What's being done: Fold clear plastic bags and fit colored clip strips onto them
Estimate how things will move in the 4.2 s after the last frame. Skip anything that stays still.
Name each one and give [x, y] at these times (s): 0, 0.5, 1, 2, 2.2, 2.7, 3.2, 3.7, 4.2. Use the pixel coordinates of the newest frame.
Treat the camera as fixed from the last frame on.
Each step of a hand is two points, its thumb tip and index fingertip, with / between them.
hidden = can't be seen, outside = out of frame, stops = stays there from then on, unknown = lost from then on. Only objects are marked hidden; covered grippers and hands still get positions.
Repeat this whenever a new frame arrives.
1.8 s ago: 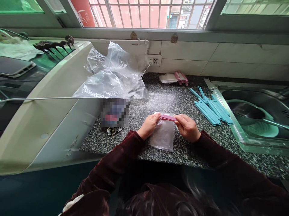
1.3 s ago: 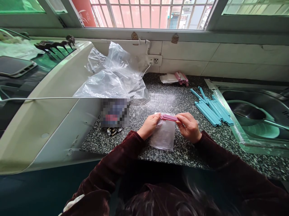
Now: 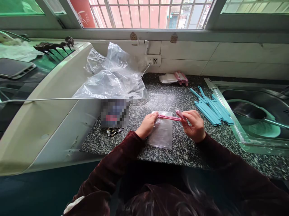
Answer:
pink clip strip: [173, 118] [177, 118] [178, 117] [181, 116] [181, 115] [181, 114] [181, 113] stops
left hand: [160, 110]/[160, 118] [160, 109]/[160, 117] [159, 109]/[159, 117] [157, 108]/[157, 115] [156, 107]/[156, 115] [154, 107]/[155, 113] stops
right hand: [180, 119]/[178, 115] [182, 117]/[179, 113] [183, 117]/[181, 114] [187, 116]/[186, 114] [188, 116]/[186, 113] [189, 114]/[187, 113] [188, 113]/[187, 111] stops

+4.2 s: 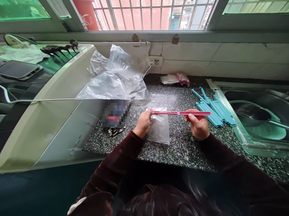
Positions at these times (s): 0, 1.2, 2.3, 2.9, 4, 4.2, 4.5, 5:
pink clip strip: [180, 113] [182, 118] [185, 118] [185, 119] [180, 121] [177, 119] [176, 118] [177, 121]
folded clear plastic bag: [159, 127] [159, 129] [166, 130] [165, 132] [163, 129] [162, 128] [161, 128] [163, 130]
left hand: [152, 107]/[155, 112] [157, 108]/[156, 116] [167, 121]/[168, 120] [167, 122]/[168, 119] [167, 118]/[166, 117] [165, 117]/[164, 117] [163, 116]/[162, 117] [166, 118]/[165, 118]
right hand: [188, 113]/[187, 111] [178, 120]/[179, 118] [181, 118]/[181, 117] [180, 120]/[180, 119] [176, 121]/[176, 120] [176, 122]/[177, 119] [184, 120]/[183, 116] [183, 120]/[183, 119]

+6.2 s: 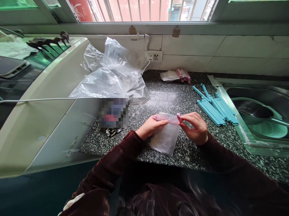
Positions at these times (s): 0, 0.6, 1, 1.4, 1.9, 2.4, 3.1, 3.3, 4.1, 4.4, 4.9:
pink clip strip: [174, 120] [170, 119] [169, 119] [167, 119] [167, 120] [168, 121] [169, 121] [170, 121] [178, 115] [179, 114] [171, 121]
folded clear plastic bag: [165, 134] [165, 136] [165, 136] [165, 137] [165, 137] [164, 137] [166, 138] [167, 138] [172, 128] [172, 126] [167, 134]
left hand: [171, 122]/[170, 120] [172, 123]/[173, 120] [173, 124]/[173, 121] [173, 124]/[172, 122] [172, 121]/[166, 123] [170, 120]/[163, 123] [167, 121]/[163, 122] [167, 121]/[162, 122] [168, 125]/[163, 130] [167, 123]/[161, 130] [168, 121]/[165, 117]
right hand: [179, 122]/[178, 119] [175, 124]/[173, 121] [174, 123]/[172, 120] [173, 123]/[171, 121] [172, 123]/[170, 121] [173, 123]/[174, 113] [172, 124]/[173, 125] [172, 124]/[173, 125] [180, 118]/[180, 120] [181, 117]/[182, 118] [174, 124]/[175, 124]

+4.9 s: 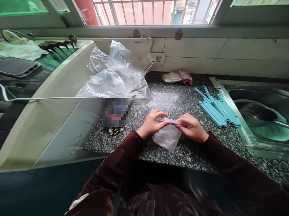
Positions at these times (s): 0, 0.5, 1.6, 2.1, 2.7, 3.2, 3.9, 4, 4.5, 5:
pink clip strip: [173, 122] [168, 111] [166, 109] [172, 93] [179, 74] [184, 70] [184, 75] [182, 75] [185, 76] [185, 76]
folded clear plastic bag: [168, 134] [169, 123] [166, 122] [169, 105] [173, 83] [175, 74] stops
clear plastic bag: [124, 64] [124, 64] [124, 64] [124, 64] [124, 64] [124, 64] [124, 64] [124, 64] [125, 71] [122, 71]
left hand: [169, 121]/[167, 118] [163, 112]/[161, 115] [163, 106]/[155, 113] [170, 96]/[166, 99] [167, 83]/[166, 82] [168, 79]/[164, 72] [169, 84]/[165, 76] [168, 87]/[166, 79] [115, 59]/[116, 58] [113, 64]/[114, 65]
right hand: [176, 124]/[177, 125] [176, 125]/[176, 126] [175, 111]/[175, 109] [179, 97]/[180, 98] [183, 81]/[186, 81] [184, 76]/[187, 77] [183, 75]/[187, 76] [181, 74]/[184, 75] [141, 79]/[143, 79] [137, 75]/[137, 77]

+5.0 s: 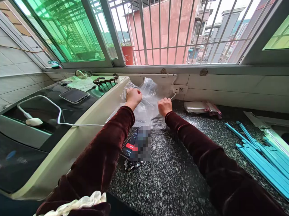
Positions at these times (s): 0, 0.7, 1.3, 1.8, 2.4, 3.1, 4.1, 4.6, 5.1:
clear plastic bag: [148, 102] [180, 132] [203, 144] [200, 143] [198, 155] [208, 177] [237, 171] [206, 151] [200, 148]
left hand: [141, 94]/[141, 95] [167, 113]/[167, 116] [178, 139]/[176, 143] [170, 133]/[169, 139] [169, 135]/[164, 142] [186, 192]/[178, 189] [183, 155]/[188, 153] [181, 157]/[185, 155] [186, 154]/[186, 156]
right hand: [160, 104]/[159, 105] [209, 133]/[206, 133] [234, 167]/[231, 168] [236, 166]/[236, 169] [223, 187]/[228, 191] [228, 145]/[225, 146] outside [256, 165]/[253, 166] [249, 163]/[246, 162]

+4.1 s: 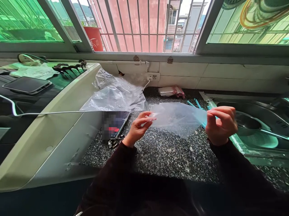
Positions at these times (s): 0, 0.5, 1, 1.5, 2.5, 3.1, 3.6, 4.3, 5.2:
clear plastic bag: [178, 118] [169, 117] [166, 116] [166, 115] [167, 115] [167, 116] [169, 116] [169, 115] [167, 114]
left hand: [152, 122]/[156, 121] [156, 129]/[158, 127] [158, 125]/[158, 127] [156, 122]/[157, 124] [160, 126]/[158, 128] [162, 128]/[162, 132] [168, 132]/[168, 132] [146, 118]/[149, 116] [155, 125]/[157, 126]
right hand: [207, 114]/[206, 114] [196, 120]/[194, 120] [194, 120]/[192, 120] [194, 119]/[194, 121] [198, 117]/[199, 121] [196, 116]/[197, 119] [175, 129]/[173, 130] [190, 123]/[184, 123] [177, 126]/[177, 122]

